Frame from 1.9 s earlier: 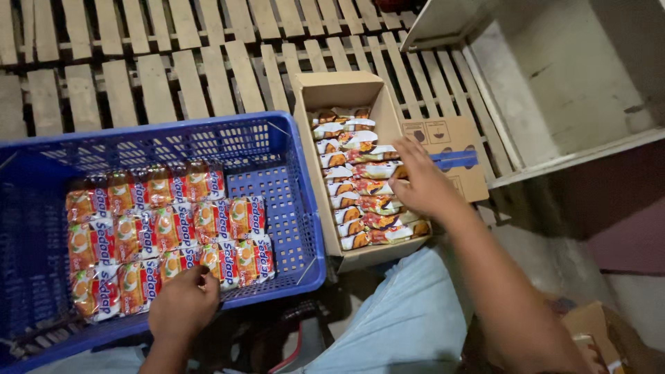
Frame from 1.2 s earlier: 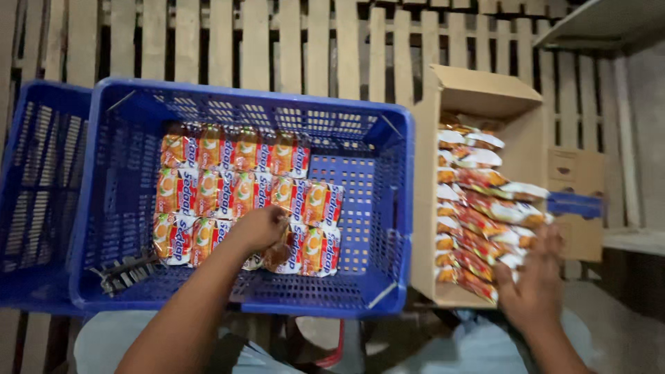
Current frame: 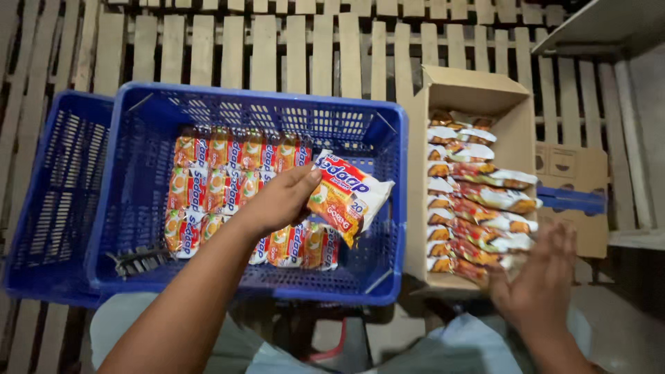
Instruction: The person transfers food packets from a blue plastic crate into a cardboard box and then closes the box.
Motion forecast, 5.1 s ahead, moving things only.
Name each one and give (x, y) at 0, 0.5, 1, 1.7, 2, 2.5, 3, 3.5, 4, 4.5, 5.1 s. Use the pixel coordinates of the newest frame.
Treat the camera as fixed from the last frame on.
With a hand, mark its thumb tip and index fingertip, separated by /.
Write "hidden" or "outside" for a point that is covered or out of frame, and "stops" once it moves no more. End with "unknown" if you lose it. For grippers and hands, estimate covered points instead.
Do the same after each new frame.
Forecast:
orange and white noodle packet: (348, 194) (405, 280) (498, 139) (477, 153) (490, 156) stops
orange and white noodle packet: (321, 247) (321, 247) (321, 247) (321, 247) (321, 247) (321, 247) (321, 247) (326, 252) (286, 210) (365, 296) (528, 119)
left hand: (322, 178)/(311, 196) (329, 255)/(347, 243) (294, 264)/(287, 261) (293, 264)/(287, 252) (296, 264)/(289, 253) (296, 273)/(294, 267) (306, 236)/(307, 228) (331, 251)/(327, 240) (271, 202)/(260, 184) (346, 270)/(359, 271) (293, 269)/(284, 256)
right hand: (494, 271)/(547, 233) (458, 307)/(431, 283) (525, 175)/(507, 127) (513, 186)/(491, 134) (508, 208)/(551, 167) (492, 241)/(534, 216) (502, 247)/(547, 217) (509, 253)/(559, 224) (506, 249)/(563, 222) (373, 343)/(368, 311) (575, 142)/(542, 105)

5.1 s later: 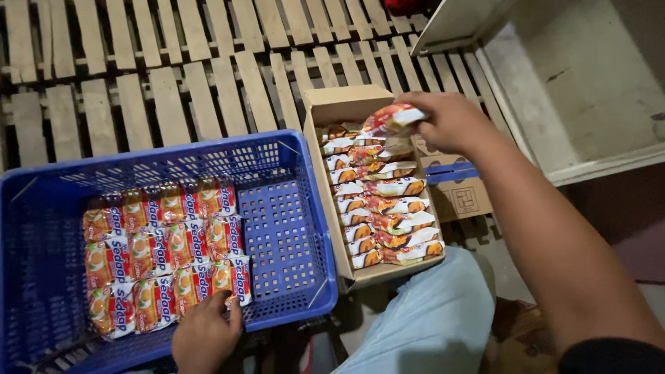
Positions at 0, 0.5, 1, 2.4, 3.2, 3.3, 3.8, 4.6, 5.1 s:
orange and white noodle packet: (392, 121) (362, 138) (362, 143) (377, 137) stops
orange and white noodle packet: (216, 199) (216, 199) (216, 199) (230, 193) (204, 231) (219, 247) (319, 250) (363, 125) (366, 123)
left hand: (238, 308)/(228, 297) (235, 307)/(229, 301) (236, 303)/(230, 296) (233, 203)/(215, 197) (189, 241)/(193, 214) (202, 254)/(212, 228) (293, 273)/(292, 235) (239, 307)/(232, 301) (239, 307)/(233, 300)
right hand: (425, 132)/(397, 108) (393, 157)/(361, 136) (384, 157)/(368, 135) (421, 213)/(450, 185) (439, 208)/(461, 182) (435, 215)/(448, 187) (334, 294)/(311, 275) (395, 132)/(356, 133) (398, 135)/(364, 117)

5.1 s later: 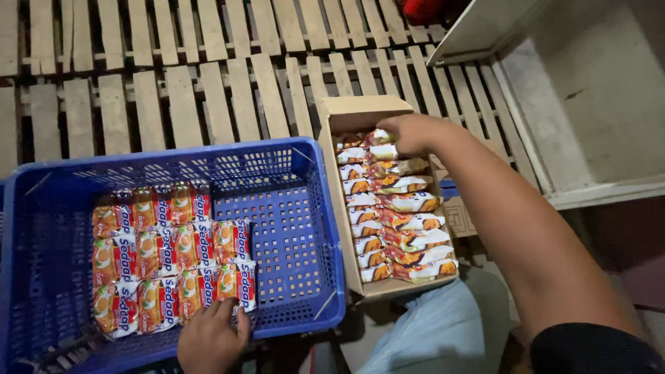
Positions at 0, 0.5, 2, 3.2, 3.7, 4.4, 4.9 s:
orange and white noodle packet: (232, 240) (232, 240) (250, 230) (388, 117) stops
left hand: (242, 315)/(235, 308) (246, 312)/(239, 305) (241, 222)/(234, 207) (253, 312)/(245, 313) stops
right hand: (412, 150)/(379, 130) (417, 216)/(438, 179) (482, 245)/(500, 218) (420, 129)/(393, 107) (414, 123)/(403, 108) (417, 148)/(410, 128) (402, 151)/(388, 111)

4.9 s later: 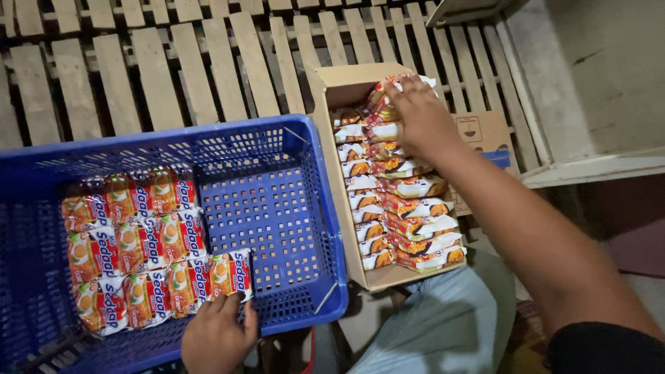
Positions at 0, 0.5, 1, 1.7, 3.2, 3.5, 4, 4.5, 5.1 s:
orange and white noodle packet: (173, 193) (173, 193) (173, 193) (173, 193) (174, 186) (199, 182) (196, 185) (277, 270) (402, 254)
left hand: (250, 310)/(241, 304) (251, 310)/(241, 308) (251, 308)/(240, 303) (243, 310)/(236, 304) (190, 199)/(167, 201) (208, 195)/(187, 193) (202, 206)/(186, 183) (284, 306)/(244, 238) (239, 305)/(229, 295)
right hand: (405, 131)/(389, 85) (368, 135)/(384, 93) (377, 144)/(393, 101) (391, 214)/(403, 171) (473, 157)/(475, 174) (471, 185)/(480, 178) (475, 213)/(482, 194) (344, 326)/(336, 302) (432, 267)/(414, 238)

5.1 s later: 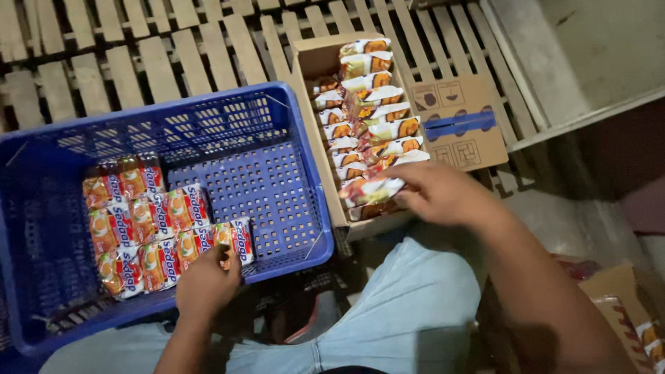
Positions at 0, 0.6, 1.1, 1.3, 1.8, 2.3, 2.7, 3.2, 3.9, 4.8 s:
orange and white noodle packet: (371, 191) (361, 217) (370, 210) stops
orange and white noodle packet: (234, 240) (234, 240) (234, 240) (234, 240) (234, 240) (246, 242) (232, 197) (286, 239) (357, 198) (369, 195)
left hand: (236, 260)/(228, 256) (236, 260)/(231, 259) (244, 267)/(242, 261) (225, 260)/(228, 254) (216, 234)/(218, 229) (232, 250)/(248, 226) (217, 198)/(227, 193) (269, 222)/(286, 229) (233, 260)/(225, 258) (236, 262)/(234, 264)
right hand: (402, 202)/(385, 180) (383, 233)/(366, 220) (421, 162)/(433, 135) (424, 168)/(432, 151) (441, 171)/(450, 157) (434, 171)/(438, 153) (422, 173)/(439, 151) (314, 273)/(284, 265) (375, 211)/(372, 209) (412, 167)/(431, 145)

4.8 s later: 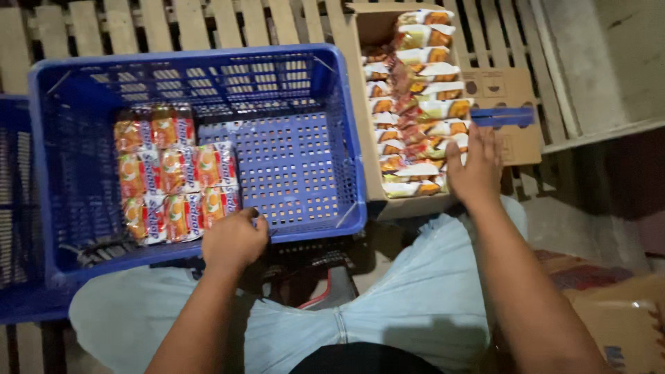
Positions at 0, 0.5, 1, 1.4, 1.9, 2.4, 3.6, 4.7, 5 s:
orange and white noodle packet: (215, 165) (215, 165) (222, 163) (217, 150) (213, 148) (324, 209) (389, 157) (425, 155) (425, 155)
left hand: (261, 224)/(257, 226) (184, 180)/(191, 181) (220, 168)/(221, 149) (209, 161)/(211, 144) (180, 130)/(204, 119) (306, 185)/(318, 157) (263, 225)/(258, 219) (207, 221)/(216, 197) (220, 210)/(219, 207)
right hand: (451, 151)/(473, 132) (456, 152)/(479, 131) (476, 157)/(496, 136) (463, 157)/(485, 135) (469, 148)/(494, 122) (341, 244)/(325, 231) (405, 175)/(385, 166) (443, 173)/(458, 133) (448, 169)/(470, 135)

